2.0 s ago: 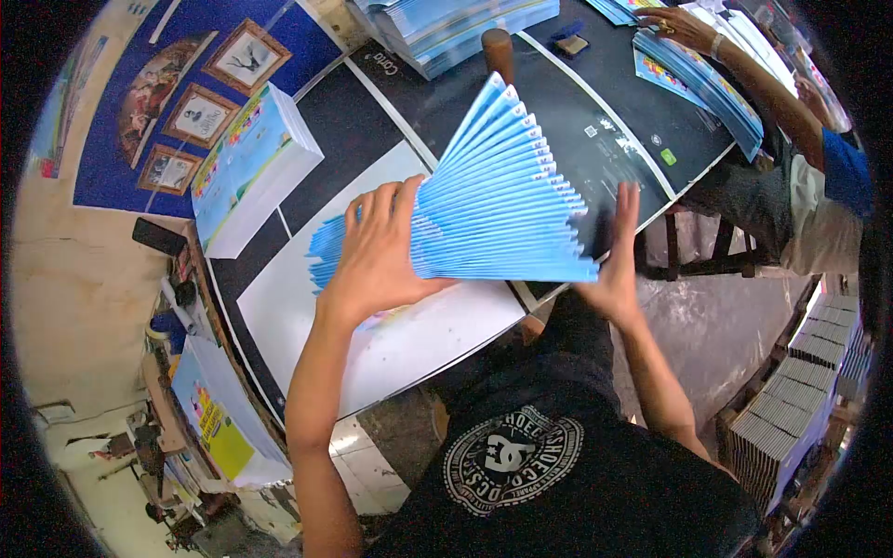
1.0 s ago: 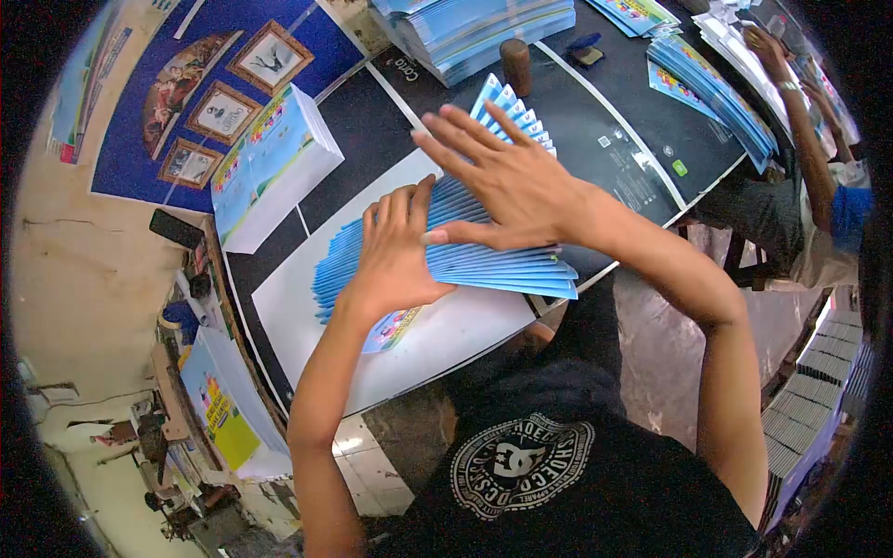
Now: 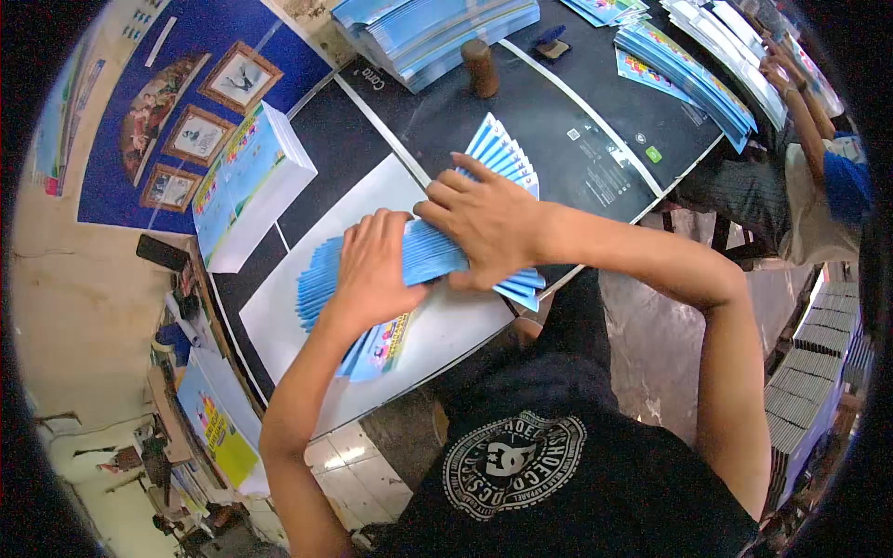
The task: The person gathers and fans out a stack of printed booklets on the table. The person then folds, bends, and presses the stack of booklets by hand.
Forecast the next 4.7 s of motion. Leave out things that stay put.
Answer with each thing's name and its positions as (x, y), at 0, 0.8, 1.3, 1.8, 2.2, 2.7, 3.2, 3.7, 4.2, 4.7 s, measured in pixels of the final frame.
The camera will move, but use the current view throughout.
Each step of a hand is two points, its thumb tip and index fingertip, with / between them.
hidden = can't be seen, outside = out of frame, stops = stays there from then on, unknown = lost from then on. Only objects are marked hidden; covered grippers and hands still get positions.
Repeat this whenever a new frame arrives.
left hand: (422, 280)/(406, 219) (431, 279)/(412, 243) (428, 276)/(401, 217) (401, 278)/(385, 266) (377, 289)/(363, 274) (357, 297)/(346, 285) (344, 296)/(336, 282) (328, 304)/(324, 292) (314, 317)/(322, 302) (363, 339)/(287, 261)
right hand: (455, 282)/(424, 211) (497, 260)/(502, 242) (491, 263)/(496, 196) (492, 249)/(496, 213) (503, 248)/(505, 214) stops

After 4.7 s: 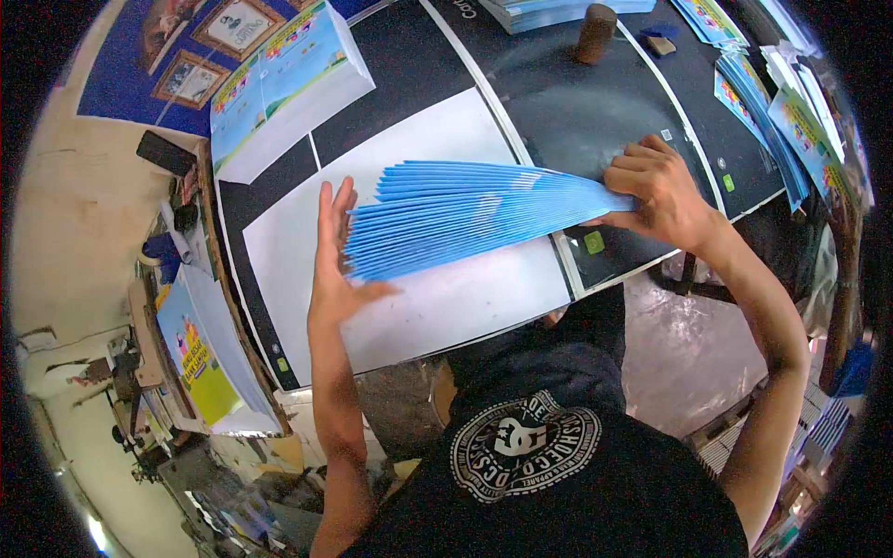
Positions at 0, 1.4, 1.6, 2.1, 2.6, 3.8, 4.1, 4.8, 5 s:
stack of folded blue printed booklets: (500, 209) (535, 194) (544, 197) (563, 203) (545, 213) (516, 273) (512, 276) (522, 253) (527, 252)
left hand: (409, 294)/(329, 180) (445, 201)/(428, 198) (442, 205)/(427, 199) (469, 261)/(409, 181) (456, 258)/(403, 200) (418, 283)/(389, 254) (421, 286)/(399, 264) (451, 280)/(420, 247) (396, 227)/(336, 199)
right hand: (598, 226)/(610, 191) (657, 228)/(662, 194) (662, 239)/(668, 198) (636, 243)/(666, 174) (637, 241)/(654, 177) (613, 270)/(627, 233) (615, 275)/(626, 240) (604, 252)/(620, 221) (598, 240)/(616, 222)

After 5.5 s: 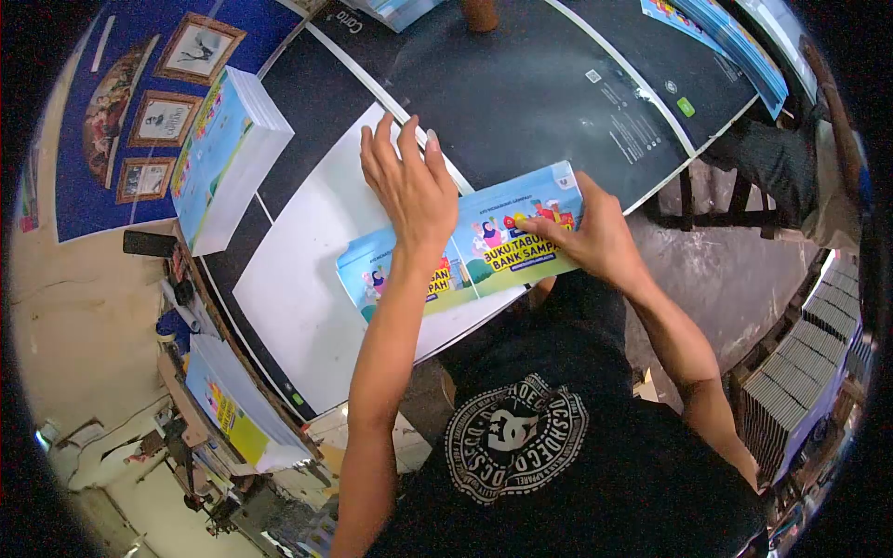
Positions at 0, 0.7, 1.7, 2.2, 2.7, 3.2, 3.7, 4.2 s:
stack of folded blue printed booklets: (460, 251) (459, 258) (455, 227) (468, 250) (466, 249) (451, 238) (465, 254) (470, 257)
left hand: (436, 142)/(414, 120) (442, 149)/(415, 128) (463, 158)/(426, 123) (428, 163)/(405, 137) (378, 185)/(364, 164) (376, 182)/(366, 162) (306, 127)/(292, 95) (465, 142)/(448, 112)
right hand: (525, 222)/(558, 199) (394, 269)/(360, 132) (405, 240)/(390, 144) (414, 189)/(412, 124) (472, 162)/(463, 101) (468, 160)/(464, 100) (478, 148)/(469, 103) (456, 126)/(434, 61)

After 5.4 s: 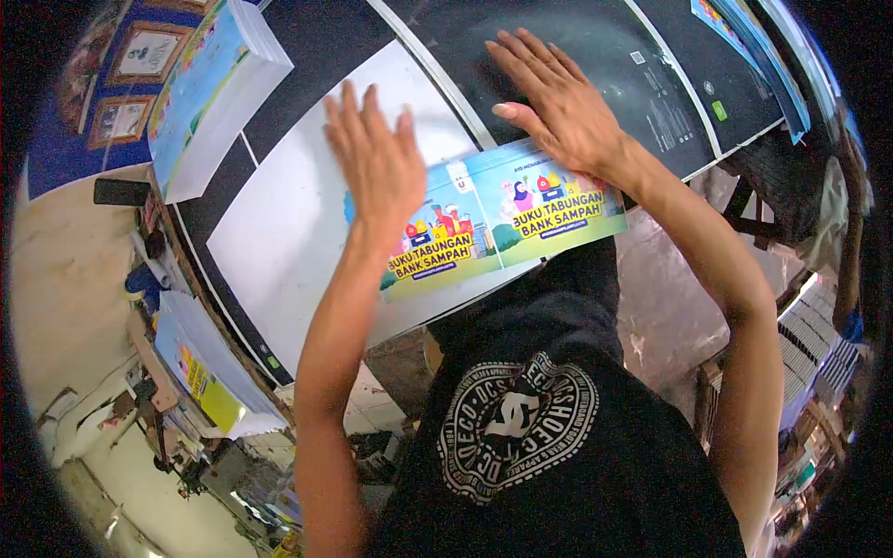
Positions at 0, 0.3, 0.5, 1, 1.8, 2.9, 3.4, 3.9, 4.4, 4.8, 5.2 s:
stack of folded blue printed booklets: (486, 220) (482, 222) (485, 228) (487, 223) (495, 220) (487, 220) (493, 223) (494, 222) (486, 217) (474, 238) (472, 253)
left hand: (407, 113)/(373, 87) (354, 137)/(329, 114) (368, 140)/(335, 112) (357, 141)/(333, 116) (503, 102)/(480, 57) (362, 145)/(342, 117) (383, 155)/(360, 127) (363, 146)/(347, 120) (400, 202)/(379, 167) (450, 263)/(398, 186) (439, 276)/(393, 194)
right hand: (496, 113)/(497, 45) (479, 118)/(479, 37) (291, 255)/(245, 97) (429, 159)/(421, 72) (518, 98)/(507, 49) (492, 119)/(485, 66) (367, 251)/(324, 164) (544, 119)/(518, 46) (507, 188)/(512, 121) (499, 207)/(511, 150) (497, 222)/(516, 167)

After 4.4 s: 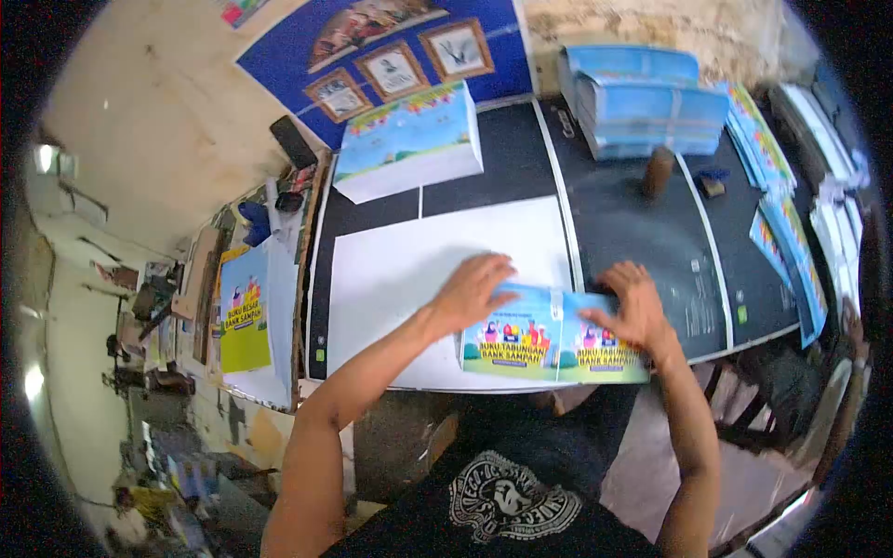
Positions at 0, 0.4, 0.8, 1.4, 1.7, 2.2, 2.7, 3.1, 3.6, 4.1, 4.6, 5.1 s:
stack of folded blue printed booklets: (561, 335) (546, 346) (539, 356) (523, 276) (544, 296) (531, 278) (527, 296) (526, 309) (539, 302) (552, 295) (507, 311) (542, 308)
left hand: (512, 300)/(511, 271) (522, 355)/(517, 289) (510, 361)/(511, 292) (502, 304)/(479, 255) (472, 320)/(458, 278) (462, 310)/(415, 263) (455, 330)/(425, 293) (448, 339)/(429, 309) (465, 334)/(447, 298) (497, 335)/(492, 291) (535, 322)/(526, 290) (458, 346)/(441, 312)
right hand: (584, 318)/(603, 282) (572, 332)/(595, 299) (566, 341)/(593, 312) (565, 311)/(590, 283) (628, 327)/(640, 281) (616, 317)/(637, 281) (603, 328)/(624, 292) (590, 339)/(614, 299) (608, 321)/(639, 291) (622, 329)/(645, 292) (528, 349)/(530, 269) (655, 307)/(658, 281)

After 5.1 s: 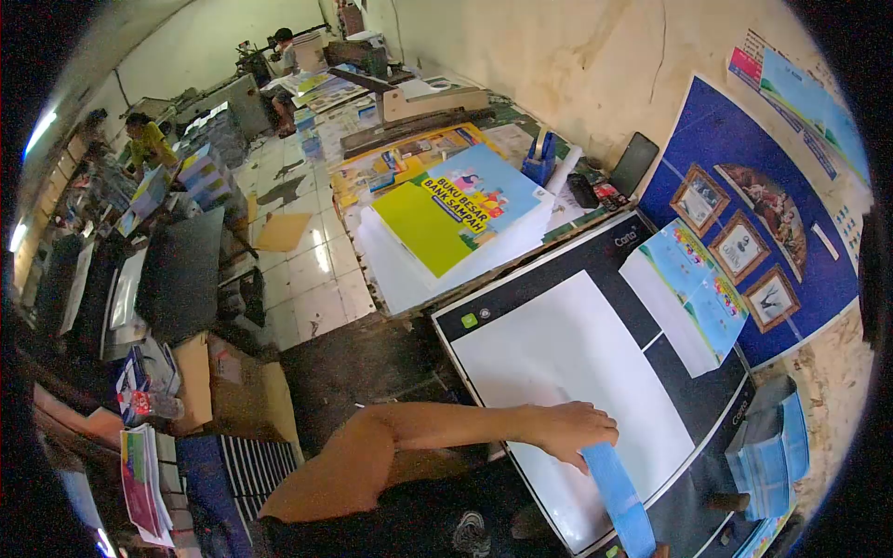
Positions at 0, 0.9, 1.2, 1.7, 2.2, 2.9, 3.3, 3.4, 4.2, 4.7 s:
stack of folded blue printed booklets: (617, 495) (610, 500) (609, 506) (590, 510) (597, 521) (616, 519) (617, 515) (614, 516) (609, 506) (611, 509)
left hand: (582, 473)/(606, 445) (578, 479)/(590, 445) (576, 484)/(590, 452) (560, 473)/(572, 445) (589, 517)/(616, 503) (609, 525)/(636, 520) (612, 527)/(639, 521) (609, 526)/(637, 520) (601, 494)/(627, 485) (625, 546)/(642, 543)
right hand: (635, 557)/(651, 546) outside/(589, 556) outside/(590, 554) (588, 554)/(598, 548) (590, 556)/(607, 549) (600, 552)/(620, 545) (605, 550)/(619, 546) (606, 549)/(618, 547) (606, 548)/(623, 541) (603, 546)/(615, 546)

